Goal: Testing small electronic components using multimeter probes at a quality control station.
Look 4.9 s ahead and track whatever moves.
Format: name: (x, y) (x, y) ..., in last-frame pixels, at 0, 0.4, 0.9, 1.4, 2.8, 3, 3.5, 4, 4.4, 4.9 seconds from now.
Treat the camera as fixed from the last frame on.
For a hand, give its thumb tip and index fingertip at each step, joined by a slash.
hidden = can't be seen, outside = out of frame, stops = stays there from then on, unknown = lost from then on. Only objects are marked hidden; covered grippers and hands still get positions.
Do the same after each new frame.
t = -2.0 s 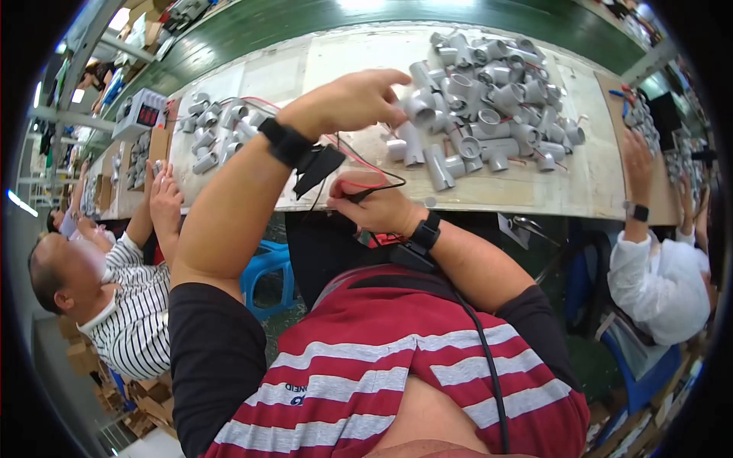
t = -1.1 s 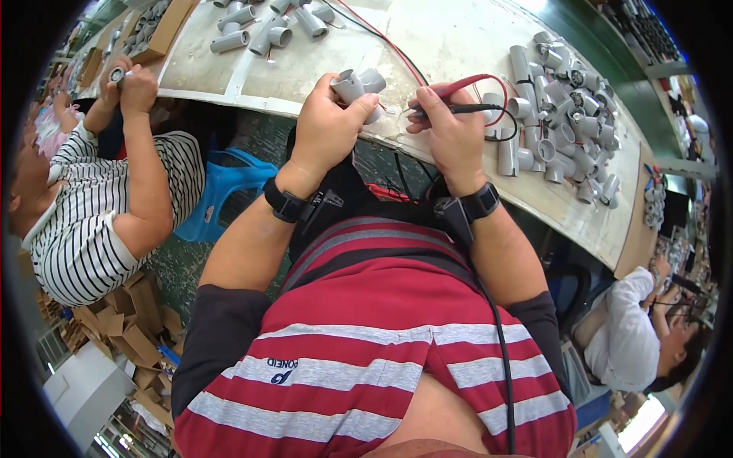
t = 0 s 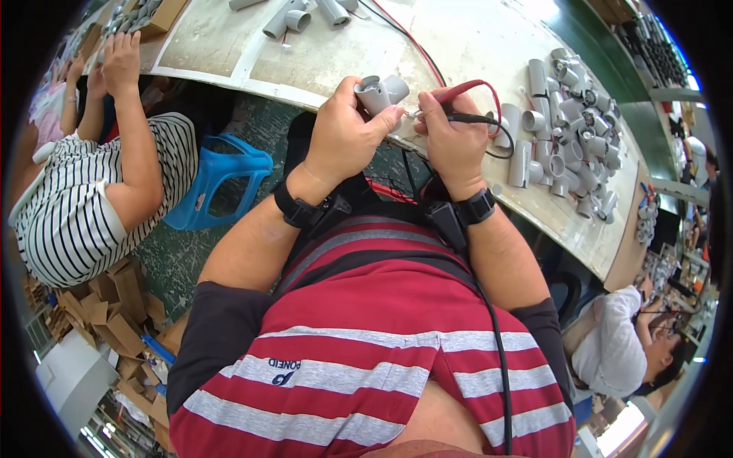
red and black test probes: (447, 105) (445, 104) (451, 111) (457, 120) (503, 161) (490, 122) (445, 93) (444, 96) (442, 103) (442, 104)
gray T-shaped fan housing: (379, 95) (376, 91) (387, 90) (399, 92) hidden hidden hidden hidden hidden hidden
gray T-shaped fan housing: (507, 124) (507, 124) (507, 124) (507, 124) (454, 40) (369, 74) (379, 85) stops
left hand: (400, 109)/(378, 96) (395, 106)/(372, 92) (404, 108)/(380, 85) (404, 111)/(382, 71) (468, 54)/(451, 37) (390, 76)/(377, 67) (401, 102)/(373, 82) (398, 104)/(375, 83) stops
right hand: (421, 98)/(427, 97) (420, 94)/(425, 95) (427, 99)/(430, 101) (431, 110)/(435, 111) (477, 154)/(472, 156) (473, 106)/(465, 107) (422, 86)/(421, 88) (416, 88)/(420, 90) stops

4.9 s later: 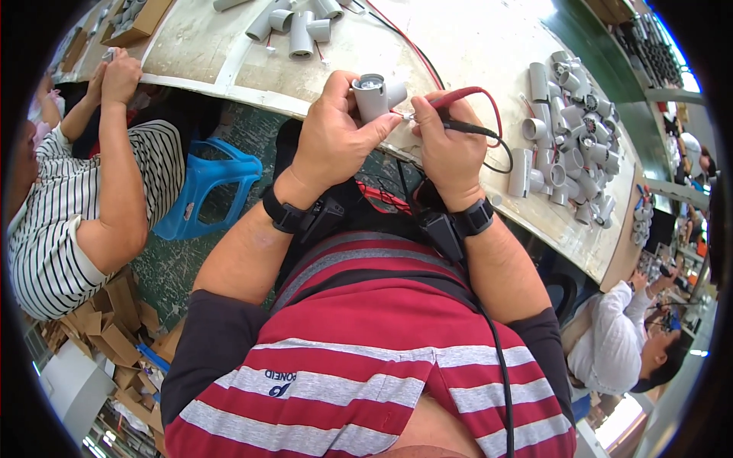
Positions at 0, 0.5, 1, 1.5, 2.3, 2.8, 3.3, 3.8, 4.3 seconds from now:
red and black test probes: (444, 113) (446, 111) (470, 117) (474, 140) (442, 173) (493, 119) (459, 97) (454, 101) (452, 104)
gray T-shaped fan housing: (376, 97) (376, 92) (385, 55) outside hidden hidden hidden hidden hidden
gray T-shaped fan housing: (525, 173) (525, 173) (525, 173) (525, 173) (523, 163) (380, 100) (399, 113) stops
left hand: (397, 116)/(373, 90) (398, 112)/(373, 86) (396, 69)/(375, 31) (350, 13)/outside (517, 158)/(543, 172) (390, 112)/(381, 74) (409, 144)/(408, 92) (405, 143)/(405, 92) (403, 139)/(402, 90)
right hand: (416, 102)/(422, 101) (418, 100)/(425, 99) (446, 102)/(447, 102) (450, 139)/(453, 136) (434, 192)/(434, 180) (468, 105)/(462, 108) (430, 90)/(429, 96) (423, 95)/(425, 98) (423, 97)/(427, 99)

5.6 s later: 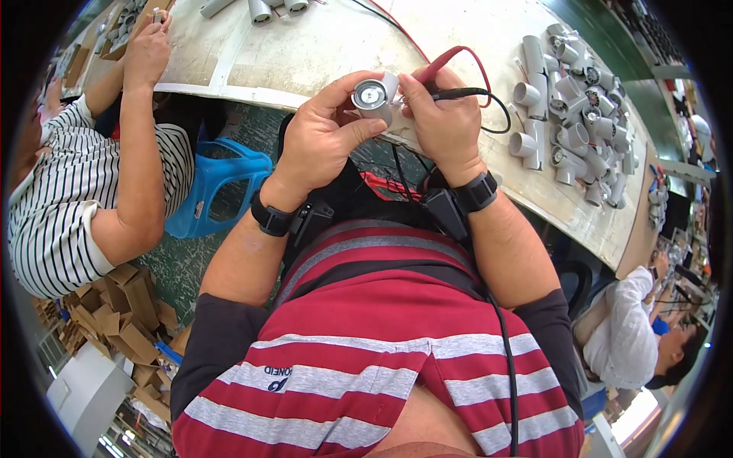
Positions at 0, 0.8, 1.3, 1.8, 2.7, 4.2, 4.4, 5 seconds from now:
red and black test probes: (435, 85) (442, 94) (433, 84) (441, 173) (465, 93) (444, 78) (444, 77) (441, 82)
gray T-shaped fan housing: hidden (368, 86) (236, 25) (236, 25) (236, 25) hidden hidden hidden
gray T-shaped fan housing: (528, 144) (528, 144) (528, 144) (533, 142) (366, 92) stops
right hand: (401, 80)/(407, 84) (414, 82)/(415, 84) (416, 93)/(420, 94) (465, 196)/(463, 188) (449, 78)/(442, 80) (414, 70)/(420, 78) stops

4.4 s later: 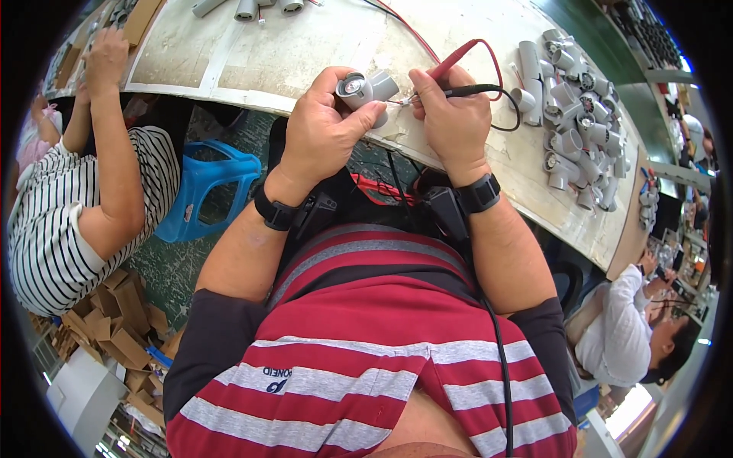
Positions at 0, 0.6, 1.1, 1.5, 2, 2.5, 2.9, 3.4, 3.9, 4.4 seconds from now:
red and black test probes: (444, 81) (441, 86) (440, 84) (444, 87) (472, 98) (481, 161) (534, 146) (519, 139) (464, 89) (445, 87)
gray T-shaped fan housing: (365, 92) (368, 92) (366, 89) (367, 91) (211, 29) (206, 34) stops
gray T-shaped fan housing: (528, 101) (528, 101) (528, 101) (528, 101) (528, 101) (532, 101) (494, 88) outside (368, 85) (371, 82)
left hand: (381, 103)/(367, 81) (382, 110)/(368, 83) (380, 107)/(365, 80) (382, 112)/(370, 82) (228, 15)/(217, 18) (548, 102)/(562, 102) (511, 103)/(517, 81) outside (395, 105)/(371, 72) (397, 103)/(371, 73)
right hand: (414, 74)/(419, 83) (413, 76)/(421, 82) (410, 74)/(420, 80) (419, 78)/(424, 83) (449, 97)/(447, 107) (493, 187)/(494, 178) (514, 149)/(517, 143) (500, 132)/(501, 135) (447, 73)/(438, 78) (416, 77)/(419, 83)

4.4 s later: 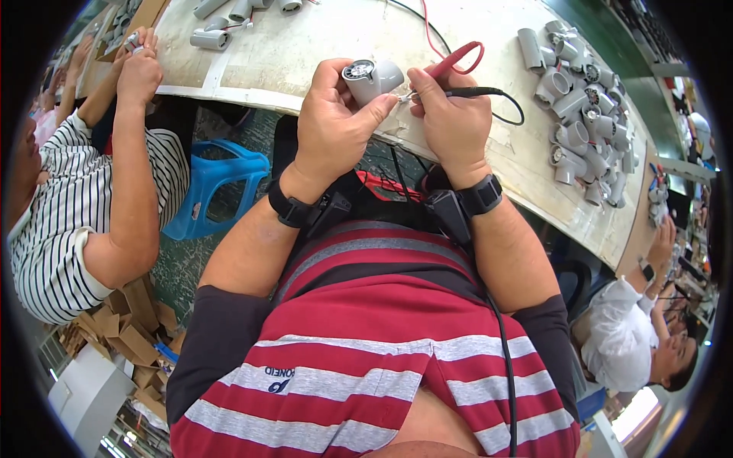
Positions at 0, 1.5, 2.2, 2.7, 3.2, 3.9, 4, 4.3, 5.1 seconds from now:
red and black test probes: (442, 82) (438, 80) (478, 103) (477, 100) (478, 100) (491, 94) (467, 85) (483, 82) (488, 98)
gray T-shaped fan housing: (370, 80) (371, 85) (347, 98) (350, 112) (326, 120) (246, 28) (225, 28) stops
gray T-shaped fan housing: (535, 50) (535, 50) (535, 50) (535, 50) (535, 50) (535, 50) (535, 50) (535, 50) (370, 68)
left hand: (393, 99)/(366, 71) (387, 108)/(362, 71) (336, 93)/(353, 65) (329, 98)/(364, 95) (301, 103)/(336, 101) (234, 18)/outside (213, 11)/outside outside (375, 62)/(361, 41)
right hand: (412, 73)/(415, 79) (411, 69)/(418, 73) (461, 82)/(453, 81) (461, 82)/(452, 82) (456, 83)/(449, 81) (468, 80)/(460, 79) (454, 71)/(447, 72) (461, 70)/(453, 75) (470, 81)/(460, 87)

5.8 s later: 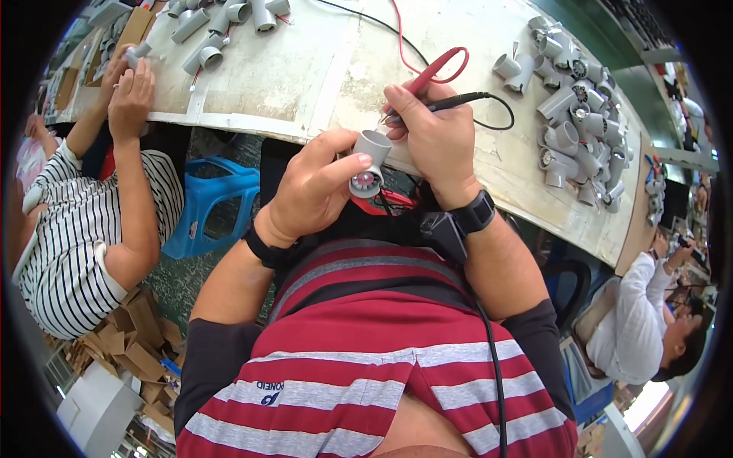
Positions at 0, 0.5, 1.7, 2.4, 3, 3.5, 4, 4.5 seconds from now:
red and black test probes: (421, 96) (404, 96) (409, 101) (392, 101) (439, 104) (524, 167) (500, 127) (454, 104)
gray T-shaped fan housing: (368, 164) (362, 163) (361, 157) (346, 157) (253, 33) hidden hidden hidden
gray T-shaped fan housing: (514, 71) (514, 71) (514, 71) (514, 71) (514, 71) (553, 81) outside (353, 99)
left hand: (358, 174)/(371, 156) (349, 170)/(362, 157) (361, 171)/(361, 143) (338, 176)/(334, 140) (260, 42)/(244, 25) (535, 73)/(549, 76) (446, 4)/outside (367, 124)/(344, 84)
right hand: (392, 88)/(392, 96) (370, 94)/(373, 99) (377, 99)/(384, 101) (351, 100)/(360, 103) (428, 101)/(428, 113) (506, 184)/(510, 182) (485, 128)/(477, 137) (432, 89)/(427, 94)

